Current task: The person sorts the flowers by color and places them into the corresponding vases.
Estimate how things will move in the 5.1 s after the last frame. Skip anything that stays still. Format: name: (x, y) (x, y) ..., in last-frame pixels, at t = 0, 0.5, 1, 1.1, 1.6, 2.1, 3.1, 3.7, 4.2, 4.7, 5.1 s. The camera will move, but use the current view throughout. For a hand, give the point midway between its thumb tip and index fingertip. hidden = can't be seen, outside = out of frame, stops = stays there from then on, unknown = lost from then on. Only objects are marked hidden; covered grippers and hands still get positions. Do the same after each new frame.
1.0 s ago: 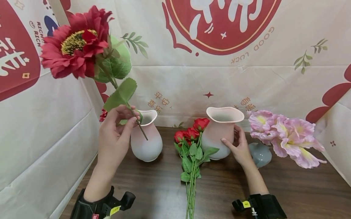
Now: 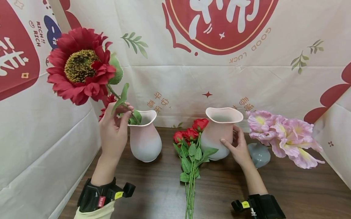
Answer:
red sunflower: (88, 73) (110, 108) (114, 116) (113, 116) (113, 117) (128, 108) (123, 110) (125, 104) (140, 106) stops
left hand: (136, 107) (136, 116) (133, 128) (132, 129) (128, 132) (138, 125) (128, 120) (135, 117) (133, 121) (139, 134) (149, 142)

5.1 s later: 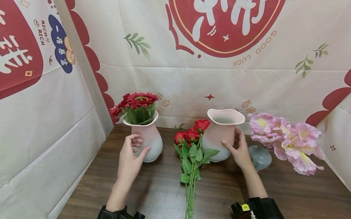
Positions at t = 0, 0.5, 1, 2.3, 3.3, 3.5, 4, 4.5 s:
red rose: (198, 146) (198, 146) (198, 146) (198, 146) (196, 140) (196, 136) (203, 113) (204, 98)
left hand: (150, 142) (163, 149) (179, 157) (199, 174) (194, 170) (194, 167) (197, 154) (199, 143)

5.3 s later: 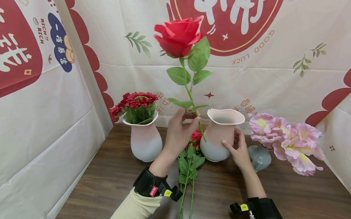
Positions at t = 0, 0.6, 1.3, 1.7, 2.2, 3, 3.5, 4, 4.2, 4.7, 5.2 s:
red rose: (184, 64) (180, 49) (217, 57) (223, 57) (235, 58) (225, 105) stops
left hand: (204, 115) (211, 95) (219, 102) (221, 104) (224, 105) (203, 112) (199, 116) (196, 125) (195, 130) (193, 143) (194, 157)

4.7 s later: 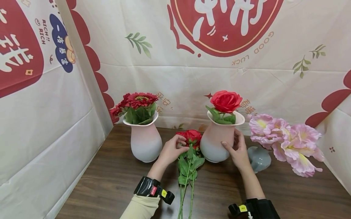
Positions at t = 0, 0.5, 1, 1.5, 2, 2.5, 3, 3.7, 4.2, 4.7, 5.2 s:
red rose: (191, 157) (191, 157) (191, 157) (190, 157) (190, 156) (190, 154) (190, 146) (190, 122) (188, 102) (192, 71) (188, 49)
left hand: (193, 144) (194, 157) (194, 169) (194, 177) (194, 177) (194, 176) (193, 170) (193, 151) (198, 138) (208, 117) (214, 97)

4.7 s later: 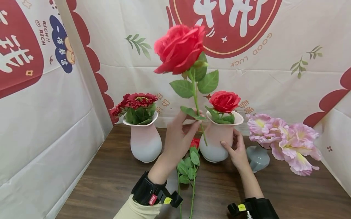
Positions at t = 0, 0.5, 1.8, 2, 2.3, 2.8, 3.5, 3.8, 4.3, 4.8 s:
red rose: (191, 72) (187, 50) (227, 52) (232, 52) (234, 103) stops
left hand: (207, 117) (213, 97) (231, 94) (233, 96) (218, 108) (200, 112) (195, 128) (192, 135) (186, 142) (181, 154)

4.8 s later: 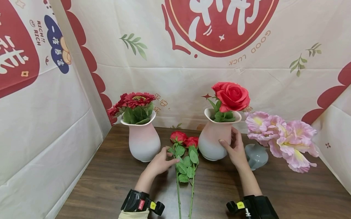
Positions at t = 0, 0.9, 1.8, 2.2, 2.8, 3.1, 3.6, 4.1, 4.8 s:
red rose: (178, 156) (178, 157) (177, 155) (175, 149) (174, 133) (174, 117) (168, 84) (157, 57) (171, 53)
left hand: (180, 153) (181, 165) (182, 170) (182, 165) (179, 153) (182, 142) (184, 117) (185, 96) (199, 90)

